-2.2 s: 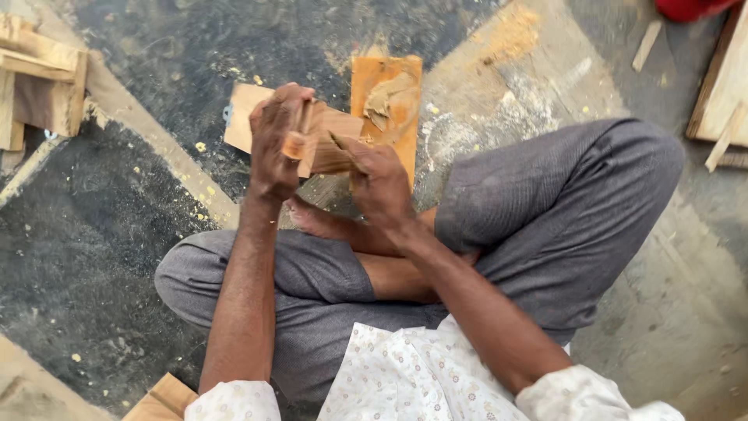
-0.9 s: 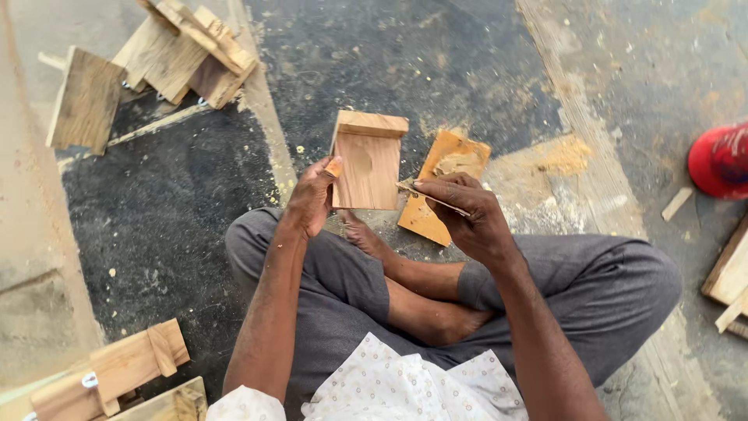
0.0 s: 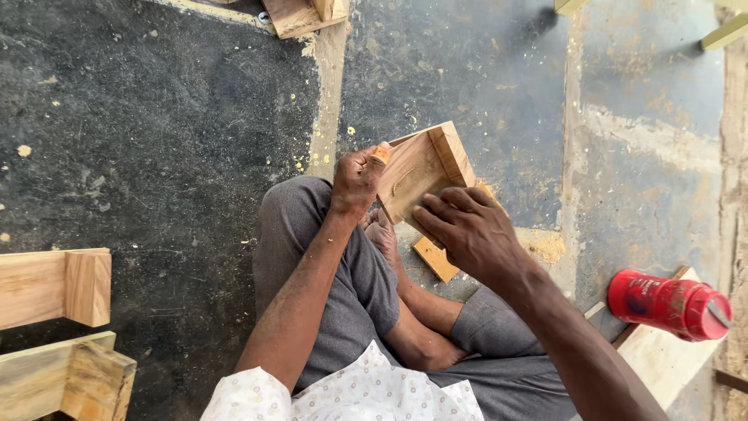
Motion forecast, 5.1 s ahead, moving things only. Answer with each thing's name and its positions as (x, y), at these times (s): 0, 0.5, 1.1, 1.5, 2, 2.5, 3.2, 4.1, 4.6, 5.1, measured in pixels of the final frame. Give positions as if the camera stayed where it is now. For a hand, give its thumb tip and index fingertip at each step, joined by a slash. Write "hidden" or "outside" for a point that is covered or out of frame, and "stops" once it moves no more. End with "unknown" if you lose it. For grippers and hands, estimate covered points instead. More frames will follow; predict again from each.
small wooden wall shelf with bracket: (421, 167) (434, 166) (434, 171) (427, 180) (431, 193) (432, 193) (428, 192) (423, 190) (430, 195) (423, 189)
flat metal putty scraper: (428, 208) (438, 209) (427, 210) (438, 199) (483, 204) (430, 226) (425, 209) (428, 200) (435, 241) (420, 225)
left hand: (384, 149)/(386, 159) (406, 149)/(407, 154) (408, 153)/(404, 157) (409, 162)/(404, 167) (410, 176)/(404, 170) (407, 184)/(402, 175) stops
right hand: (435, 228)/(417, 206) (441, 219)/(415, 205) (432, 225)/(409, 211) (450, 212)/(431, 194) (483, 218)/(478, 194) (446, 233)/(431, 211) (442, 225)/(419, 208) (443, 218)/(429, 193) (438, 251)/(420, 221) (430, 241)/(415, 221)

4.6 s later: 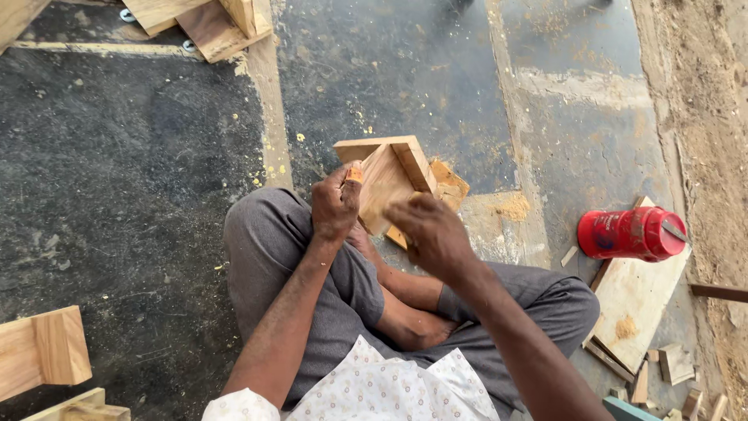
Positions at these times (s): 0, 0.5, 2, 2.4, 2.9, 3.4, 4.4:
small wooden wall shelf with bracket: (385, 178) (377, 173) (383, 173) (378, 181) (382, 175) (357, 171) (357, 178)
flat metal putty scraper: (397, 220) (380, 207) (383, 218) (405, 173) (378, 249) (469, 240) (425, 191)
left hand: (359, 173)/(355, 161) (355, 169)/(354, 161) (352, 168)/(352, 166) (354, 168)/(354, 162) (352, 163)/(355, 166) (389, 135)/(370, 150) (396, 137)/(396, 152)
right hand: (402, 228)/(378, 204) (392, 221)/(374, 205) (389, 238)/(369, 218) (407, 185)/(399, 172) (395, 256)/(370, 241) (471, 236)/(469, 222) (435, 196)/(420, 184)

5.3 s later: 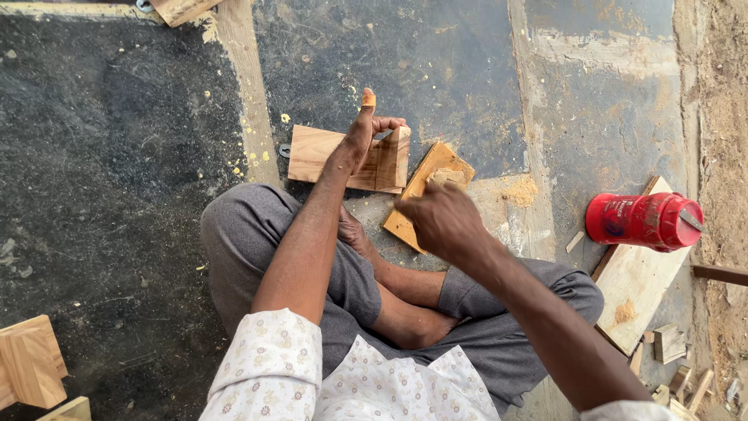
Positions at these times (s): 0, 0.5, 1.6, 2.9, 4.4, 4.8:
small wooden wall shelf with bracket: (354, 158) (344, 159) (339, 164) (366, 191) stops
flat metal putty scraper: (404, 206) (460, 226) (439, 165) (421, 200) (435, 196) (428, 195)
left hand: (367, 87)/(409, 121) (299, 125)/(261, 127) (332, 201)/(348, 132) (347, 220)/(382, 167) (353, 216)/(386, 162) (354, 216)/(388, 163)
right hand: (416, 209)/(402, 206) (464, 223)/(463, 210) (441, 175)/(435, 162) (421, 216)/(416, 213) (438, 219)/(425, 216) (439, 206)/(432, 195)

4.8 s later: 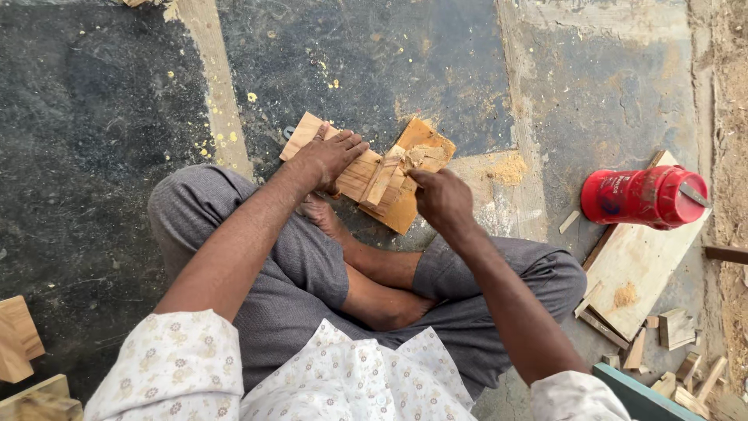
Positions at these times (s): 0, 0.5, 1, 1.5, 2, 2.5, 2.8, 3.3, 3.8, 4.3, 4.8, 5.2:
small wooden wall shelf with bracket: (351, 167) (352, 164) (355, 165) (353, 164) (347, 166) (350, 159) (361, 171) (371, 181) (375, 192) (380, 200) stops
flat metal putty scraper: (411, 174) (406, 171) (404, 188) (401, 177) (475, 190) (486, 207) (469, 198) (434, 183) (466, 197) (467, 207) (450, 221) (434, 207)
left hand: (334, 198)/(369, 141) (336, 200)/(372, 141) (338, 198)/(374, 139) (336, 198)/(372, 140) (344, 200)/(383, 148) (374, 204)/(373, 131) (378, 217)/(382, 146) (382, 214)/(385, 150) (401, 207)/(396, 153) (409, 230)/(403, 154) (415, 218)/(407, 153) (414, 220)/(408, 156)
right hand: (422, 185)/(416, 174) (402, 193)/(397, 192) (407, 201)/(393, 197) (401, 184)/(382, 190) (476, 197)/(474, 184) (494, 207)/(496, 185) (466, 208)/(471, 186) (433, 192)/(431, 166) (469, 207)/(460, 177) (468, 217)/(460, 186) (444, 226)/(436, 193) (433, 223)/(428, 194)

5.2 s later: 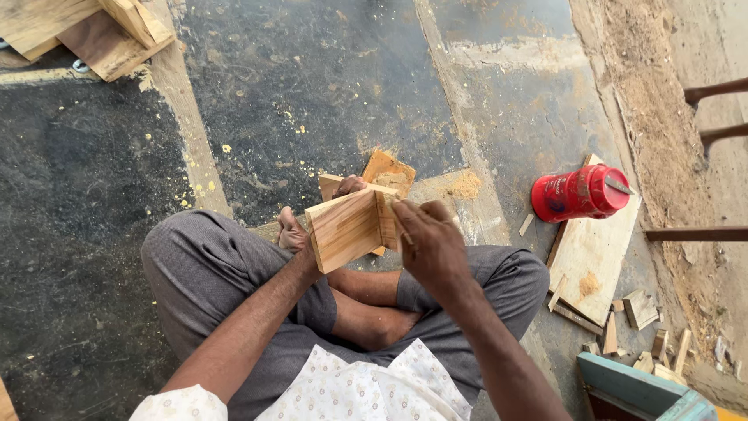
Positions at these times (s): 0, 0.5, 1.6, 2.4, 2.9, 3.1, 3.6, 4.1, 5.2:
small wooden wall shelf with bracket: (351, 226) (350, 223) (352, 199) (350, 221) (347, 219) (347, 219) (349, 224) (346, 220) (349, 218)
flat metal putty scraper: (401, 222) (411, 210) hidden (415, 163) (417, 213) (411, 211) (413, 217) (423, 221) (436, 236)
left hand: (386, 238)/(372, 182) (381, 235)/(369, 176) (363, 181)/(382, 167) (378, 234)/(367, 177) (372, 227)/(367, 172) (377, 239)/(364, 176) (385, 244)/(372, 184) (369, 227)/(364, 173) (359, 220)/(339, 174)
right hand: (403, 237)/(394, 211) (418, 219)/(402, 194) (441, 199)/(430, 185) (425, 174)/(402, 171) (428, 224)/(410, 197) (424, 222)/(405, 196) (433, 234)/(407, 202) (430, 229)/(409, 205) (431, 245)/(410, 230)

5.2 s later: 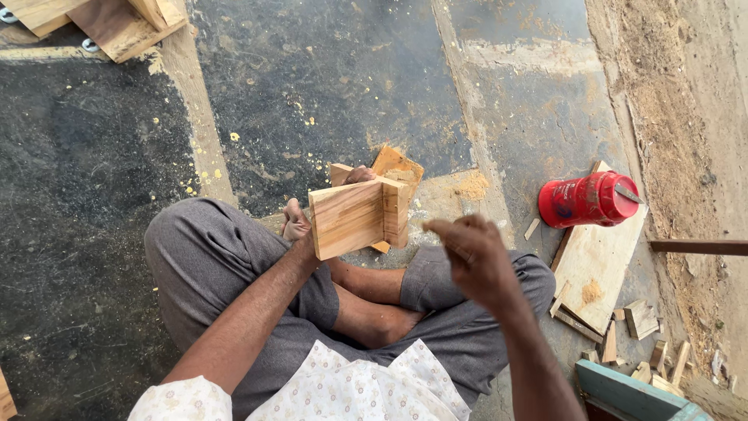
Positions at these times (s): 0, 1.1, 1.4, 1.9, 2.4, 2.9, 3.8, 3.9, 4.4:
small wooden wall shelf with bracket: (356, 215) (343, 217) (350, 223) (343, 199) (337, 192) (336, 192) (311, 154) (316, 158) (334, 162)
flat metal putty scraper: (446, 239) (416, 197) (431, 216) (434, 199) hidden hidden (420, 231) (421, 232) (441, 225)
left hand: (367, 218)/(348, 170) (322, 208)/(355, 176) (297, 200)/(363, 188) (360, 215)/(352, 160) (348, 197)/(354, 155) (344, 204)/(355, 157) (311, 146)/(318, 138) (315, 146)/(329, 151) (328, 196)/(345, 169)
right hand: (441, 248)/(420, 231) (418, 210)/(416, 193) (430, 229)/(429, 211) (435, 207)/(428, 192) (386, 206)/(394, 208) (376, 212)/(384, 204) (425, 229)/(425, 214) (426, 230)/(426, 215) (445, 224)/(446, 212)

